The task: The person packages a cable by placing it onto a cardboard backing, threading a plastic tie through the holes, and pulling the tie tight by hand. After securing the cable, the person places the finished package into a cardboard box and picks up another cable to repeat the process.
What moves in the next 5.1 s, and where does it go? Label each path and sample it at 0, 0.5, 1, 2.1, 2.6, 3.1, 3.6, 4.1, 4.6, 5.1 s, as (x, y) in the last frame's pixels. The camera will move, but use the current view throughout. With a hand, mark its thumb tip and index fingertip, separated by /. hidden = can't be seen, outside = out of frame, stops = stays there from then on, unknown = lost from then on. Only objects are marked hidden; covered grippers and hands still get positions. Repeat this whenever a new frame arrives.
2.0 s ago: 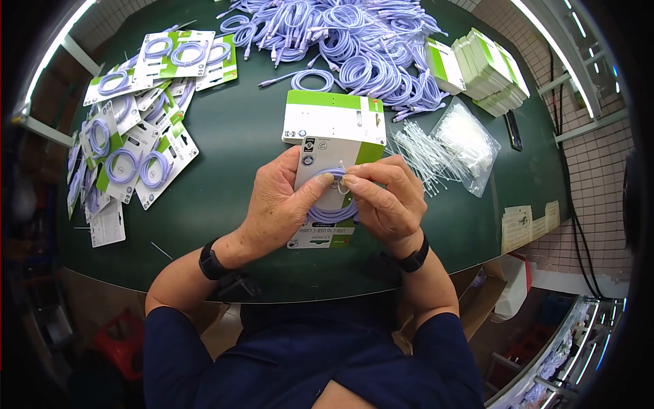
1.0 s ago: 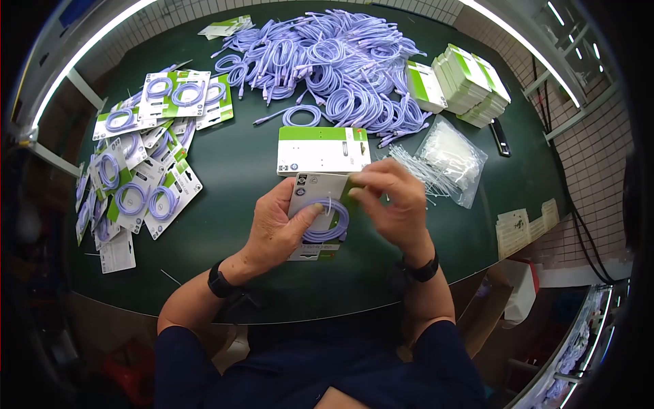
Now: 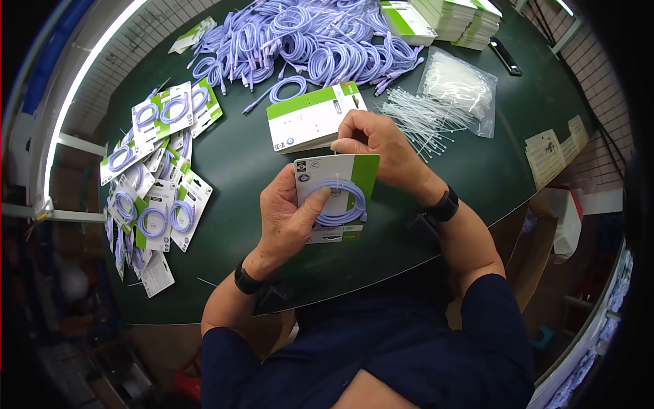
green and white card with purple cable attached: (335, 198) (328, 206) (297, 181) (317, 157) (311, 154) (308, 156) (309, 155) (309, 154) (141, 125) (124, 141)
left hand: (332, 194)/(327, 172) (330, 190)/(318, 175) (283, 151)/(269, 130) (312, 171)/(295, 145) (290, 152)/(293, 133) (281, 153)/(284, 129) (290, 157)/(286, 131) (292, 166)/(289, 141) (128, 136)/(114, 127) (124, 145)/(123, 133)
right hand: (333, 153)/(343, 153) (331, 144)/(345, 141) (314, 167)/(306, 161) (327, 148)/(321, 135) (335, 156)/(322, 146) (322, 175)/(317, 150) (329, 156)/(326, 157) (330, 161)/(324, 156) (328, 161)/(321, 155) (324, 173)/(318, 168)

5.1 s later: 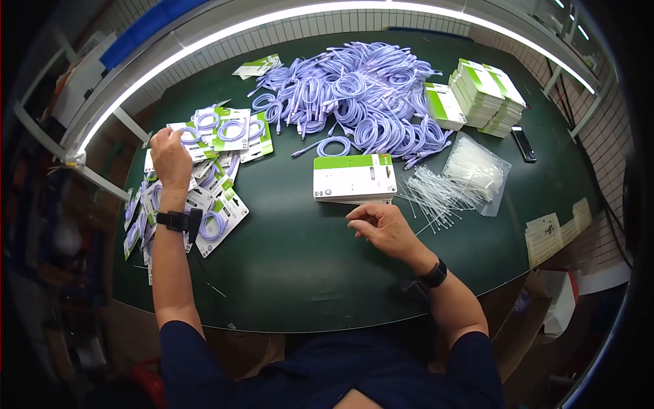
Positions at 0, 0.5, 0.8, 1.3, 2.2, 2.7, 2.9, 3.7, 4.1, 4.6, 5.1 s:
coiled purple cable: (333, 147) (335, 146) (313, 132) (322, 193) (322, 170) (348, 197) (349, 201) (347, 201) (348, 212) (350, 220) (347, 227)
left hand: (183, 143)/(185, 133) (326, 144)/(315, 140) (305, 132)/(295, 132) (307, 178)/(310, 168) (308, 184)/(298, 167) (334, 203)/(340, 188) (333, 195)/(344, 190) (333, 189)/(339, 182) (328, 197)/(347, 189) (336, 201)/(352, 198) (344, 218)/(353, 208)
right hand: (352, 224)/(347, 219) (354, 224)/(351, 218) (351, 228)/(349, 222) (350, 236)/(344, 234) (338, 256)/(334, 254) (362, 214)/(341, 233) (390, 193)/(361, 201) (360, 206)/(355, 190) (367, 201)/(349, 196) (362, 210)/(354, 226) (354, 223)/(356, 240)

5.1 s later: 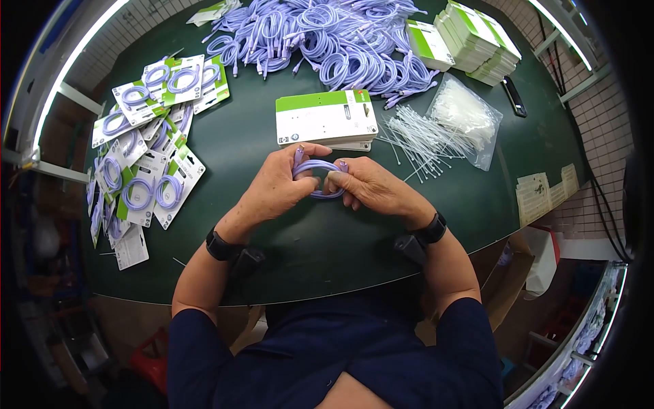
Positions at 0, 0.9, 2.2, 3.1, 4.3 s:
coiled purple cable: (320, 179) (330, 156) (316, 154) (328, 159) (407, 99)
green and white backing card: (326, 116) (326, 116) (326, 116) (326, 116) (326, 101)
left hand: (315, 168)/(327, 155) (321, 159)/(308, 97) (332, 197)/(340, 189) (325, 192)/(345, 190) (311, 117)/(316, 97)
right hand: (328, 173)/(332, 194) (345, 156)/(344, 176) (337, 203)/(324, 163) (347, 197)/(352, 184) (402, 131)/(410, 122)

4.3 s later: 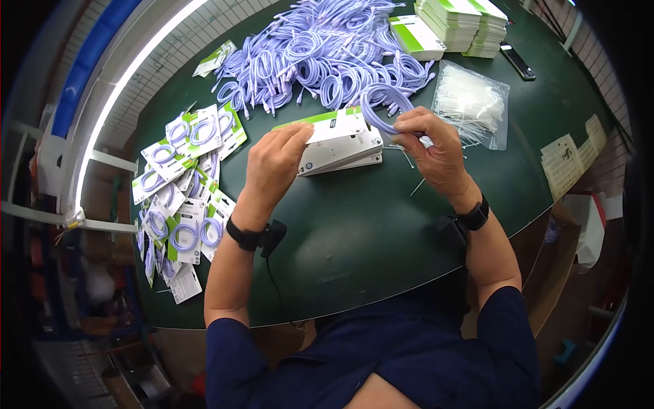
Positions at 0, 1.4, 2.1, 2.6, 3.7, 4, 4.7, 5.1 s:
coiled purple cable: (388, 108) (315, 192) (329, 170) (328, 176) (294, 156) (291, 155) (308, 171) (388, 248)
green and white backing card: (322, 129) (320, 205) (325, 178) (328, 184) (304, 161) (301, 160) (318, 170) (370, 234)
white zip tie: hidden hidden hidden hidden hidden (398, 151) (412, 123) (397, 145)
left hand: (312, 148)/(311, 129) (318, 221)/(324, 210) (333, 188)/(333, 171) (318, 178)/(323, 168) (289, 162)/(293, 150) (284, 159)/(288, 151) (295, 170)/(294, 152) (357, 233)/(358, 216)
right hand: (393, 140)/(397, 131) (337, 220)/(326, 212) (344, 204)/(336, 190) (340, 214)/(330, 195) (398, 142)/(399, 134) (407, 153)/(410, 148) (416, 119)/(419, 119) (395, 140)/(394, 137)

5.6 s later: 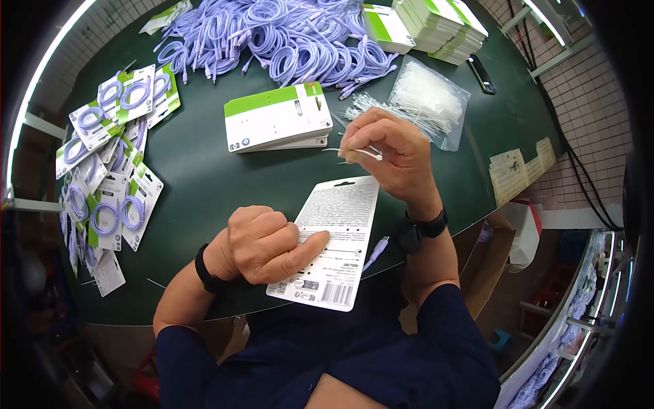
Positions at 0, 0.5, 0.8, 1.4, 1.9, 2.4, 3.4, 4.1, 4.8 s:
coiled purple cable: (377, 252) (376, 252) (380, 258) (381, 253) (381, 249) (279, 163) (265, 117) (283, 123) (282, 123)
green and white backing card: (328, 243) (327, 246) (330, 259) (325, 260) (329, 257) (266, 148) (269, 118) (282, 121) (282, 119)
white zip tie: (353, 150) (342, 175) (343, 203) (333, 218) (326, 230) (273, 206) (272, 193) (288, 181) (289, 194)
left hand: (305, 248)/(320, 232) (308, 250)/(323, 238) (310, 258)/(326, 247) (308, 259)/(324, 245) (314, 248)/(327, 238) (275, 181)/(270, 156) (257, 123)/(260, 117) (270, 130)/(270, 120) (269, 128)/(267, 110)
right hand: (346, 156)/(348, 153) (335, 179)/(336, 171) (328, 207)/(331, 197) (320, 221)/(320, 213) (330, 231)/(321, 228) (362, 140)/(377, 124) (280, 197)/(273, 202) (292, 157)/(290, 156) (293, 167)/(291, 165)

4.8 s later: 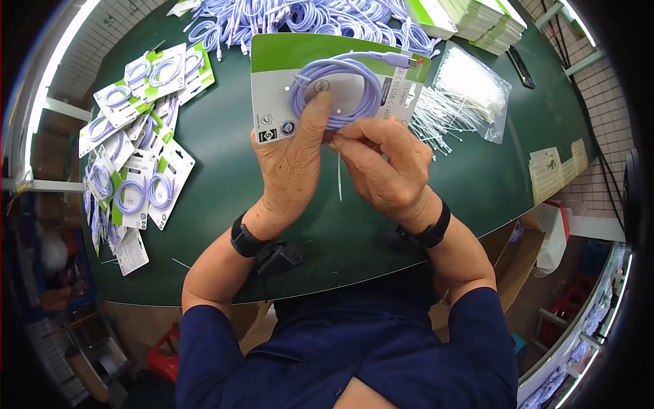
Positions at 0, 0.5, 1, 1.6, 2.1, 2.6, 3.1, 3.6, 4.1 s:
coiled purple cable: (335, 94) (336, 93) (336, 93) (338, 94) (352, 106) (351, 105) (345, 103) stops
green and white backing card: (335, 90) (338, 88) (340, 89) (341, 90) (355, 101) (350, 99) (340, 94) stops
white zip tie: (339, 172) (338, 172) (340, 180) (336, 180) (354, 136) (347, 141) (351, 157) stops
left hand: (321, 98)/(318, 80) (320, 97)/(314, 74) (322, 96)/(318, 75) (322, 96)/(319, 80) (340, 109)/(342, 99) (338, 111)/(339, 101) (332, 109)/(332, 99) stops
right hand: (344, 143)/(344, 140) (343, 150)/(342, 149) (340, 162)/(339, 164) (339, 164)/(338, 162) (357, 127)/(366, 119) (357, 137)/(350, 130) (364, 158)/(353, 157) (363, 142)/(359, 146) (359, 146)/(353, 144)

